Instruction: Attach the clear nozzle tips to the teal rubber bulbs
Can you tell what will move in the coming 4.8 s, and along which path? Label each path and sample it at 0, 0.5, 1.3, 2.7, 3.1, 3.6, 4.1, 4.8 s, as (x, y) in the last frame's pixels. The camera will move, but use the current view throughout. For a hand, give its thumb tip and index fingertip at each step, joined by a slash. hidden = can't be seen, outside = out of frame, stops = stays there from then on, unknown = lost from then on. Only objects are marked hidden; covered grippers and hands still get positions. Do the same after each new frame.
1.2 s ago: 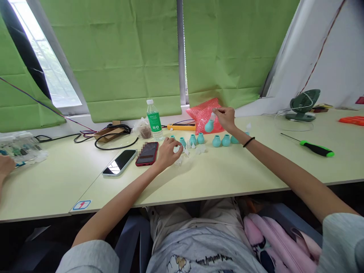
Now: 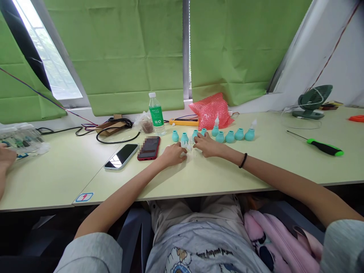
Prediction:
clear nozzle collar: hidden (195, 142) (192, 147) (193, 150) (190, 147) (190, 149) (186, 143) (186, 141)
left hand: (186, 157)/(187, 153) (196, 157)/(196, 157) (190, 150)/(190, 147) (191, 153)/(194, 148) (193, 150)/(192, 146) (194, 149)/(197, 143) (186, 141)/(190, 138) (184, 141)/(184, 136)
right hand: (203, 149)/(197, 150) (196, 145)/(194, 142) (194, 148)/(196, 148) (194, 147)/(194, 149) (194, 146)/(194, 147) (194, 148)/(194, 150) (204, 131)/(204, 123) (202, 135)/(202, 130)

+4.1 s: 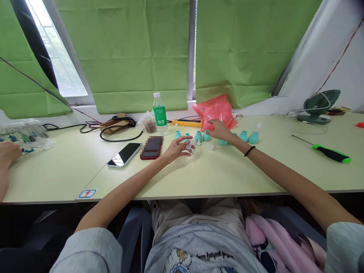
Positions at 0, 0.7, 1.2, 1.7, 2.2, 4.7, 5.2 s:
teal rubber bulb: (206, 136) (207, 133) (206, 144) (206, 148) (204, 149) (204, 142) (207, 141)
clear nozzle collar: (190, 144) (190, 142) (194, 143) (195, 147) (195, 149) (199, 147) (205, 146)
left hand: (190, 141)/(194, 138) (188, 141)/(188, 137) (190, 140)/(190, 140) (195, 152)/(196, 146) (197, 153)/(199, 149) (181, 154)/(187, 152) (186, 152)/(190, 149)
right hand: (207, 132)/(208, 125) (206, 137)/(206, 131) (202, 148)/(201, 141) (203, 152)/(202, 145) (198, 157)/(199, 152) (200, 152)/(193, 146) (203, 149)/(196, 148)

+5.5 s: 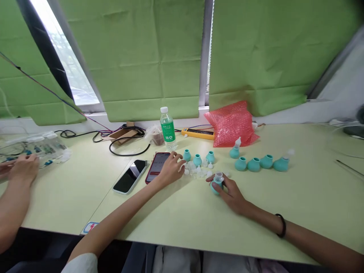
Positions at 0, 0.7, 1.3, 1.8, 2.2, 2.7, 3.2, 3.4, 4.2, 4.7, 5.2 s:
teal rubber bulb: (216, 187) (200, 191) (203, 194) (205, 194) (206, 200) (208, 201) (219, 158) (221, 162) stops
clear nozzle collar: (218, 177) (196, 177) (198, 183) (199, 185) (198, 186) (199, 185) (222, 146) (224, 152) stops
clear nozzle tip: hidden (188, 170) (191, 178) (193, 182) (193, 183) (195, 180) (222, 138) (224, 146) stops
left hand: (185, 167)/(187, 163) (187, 171)/(190, 165) (190, 179)/(193, 173) (191, 182)/(195, 177) (191, 183)/(196, 180) (192, 180)/(197, 181) (181, 167)/(183, 159) (188, 178)/(194, 175) (193, 191)/(198, 180) (194, 183)/(200, 179) (193, 183)/(195, 180)
right hand: (213, 185)/(210, 182) (197, 184)/(198, 186) (198, 190)/(201, 193) (200, 191)/(199, 188) (199, 190)/(200, 194) (200, 186)/(196, 191) (219, 148)/(219, 148) (221, 154)/(223, 144) (209, 170)/(206, 166) (203, 179)/(201, 174) (201, 185)/(199, 180)

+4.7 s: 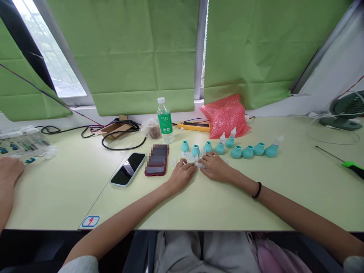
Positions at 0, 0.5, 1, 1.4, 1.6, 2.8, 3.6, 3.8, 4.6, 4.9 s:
clear nozzle collar: (200, 165) (200, 169) (199, 171) (198, 172) (198, 173) (196, 173) (194, 173) (194, 173) (196, 170) (195, 170)
left hand: (194, 172)/(199, 168) (193, 171)/(195, 169) (194, 172)/(196, 171) (194, 170)/(195, 170) (194, 169)/(194, 172) (189, 172)/(195, 171) (199, 174)/(196, 179) (198, 175)/(196, 180) (198, 174)/(198, 172) (198, 174)/(198, 171)
right hand: (202, 168)/(200, 163) (200, 173)/(199, 169) (198, 174)/(195, 171) (198, 176)/(194, 171) (198, 177)/(194, 172) (198, 177)/(195, 171) (199, 177)/(197, 174) (199, 176)/(196, 172) (200, 174)/(199, 169) (200, 174)/(199, 169)

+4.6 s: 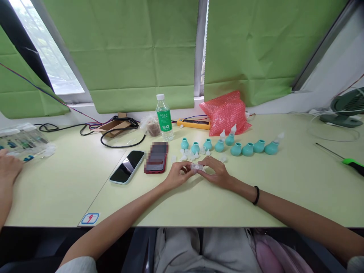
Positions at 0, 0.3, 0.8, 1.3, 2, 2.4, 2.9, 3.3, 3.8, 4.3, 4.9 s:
teal rubber bulb: (195, 147) (195, 147) (195, 147) (195, 147) (195, 147) (195, 147) (195, 147) (195, 147) (195, 147) (196, 144) (205, 165)
clear nozzle collar: (195, 167) (195, 167) (195, 168) (194, 168) (193, 168) (193, 169) (188, 161) (186, 160) (185, 162) (186, 160) (192, 163)
left hand: (197, 171)/(197, 169) (197, 171)/(197, 168) (196, 171)/(197, 168) (196, 171)/(197, 169) (196, 169)/(197, 172) (197, 171)/(196, 173) (190, 164)/(189, 157) (187, 164)/(187, 159) (188, 165)/(185, 162) (189, 163)/(187, 158) (190, 164)/(192, 162)
right hand: (199, 171)/(198, 166) (199, 172)/(198, 166) (199, 172)/(198, 166) (199, 172)/(197, 166) (198, 173)/(197, 167) (198, 173)/(196, 168) (196, 149)/(197, 138) (195, 151)/(193, 143) (206, 145)/(202, 136) (195, 144)/(195, 140) (200, 166)/(198, 163)

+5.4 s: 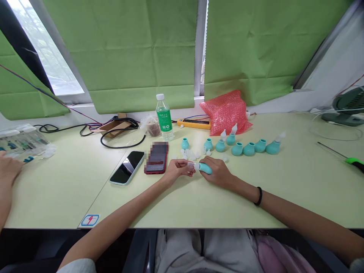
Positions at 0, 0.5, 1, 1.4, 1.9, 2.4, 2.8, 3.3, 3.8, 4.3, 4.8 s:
clear nozzle collar: (196, 167) (195, 166) (195, 169) (196, 172) (195, 164) (200, 156) (199, 157) (198, 158) (202, 154) (202, 154) (199, 161)
clear nozzle tip: (205, 173) (205, 173) (205, 173) (205, 173) (205, 173) (205, 173) (205, 173) (205, 173) (205, 173) (197, 170) (190, 160)
left hand: (193, 167)/(195, 166) (193, 169)/(195, 167) (195, 174)/(198, 168) (196, 177)/(200, 169) (192, 169)/(194, 156) (190, 172)/(197, 165) (190, 170)/(195, 169) (189, 171)/(193, 166) (193, 171)/(198, 160) (197, 176)/(197, 174) (192, 165)/(189, 161)
right hand: (202, 169)/(199, 165) (204, 170)/(200, 166) (204, 173)/(198, 168) (203, 177)/(199, 173) (200, 172)/(200, 167) (202, 163)/(204, 166) (201, 165)/(200, 166) (201, 165)/(198, 164) (203, 161)/(203, 163) (203, 162)/(202, 164) (204, 169)/(203, 170)

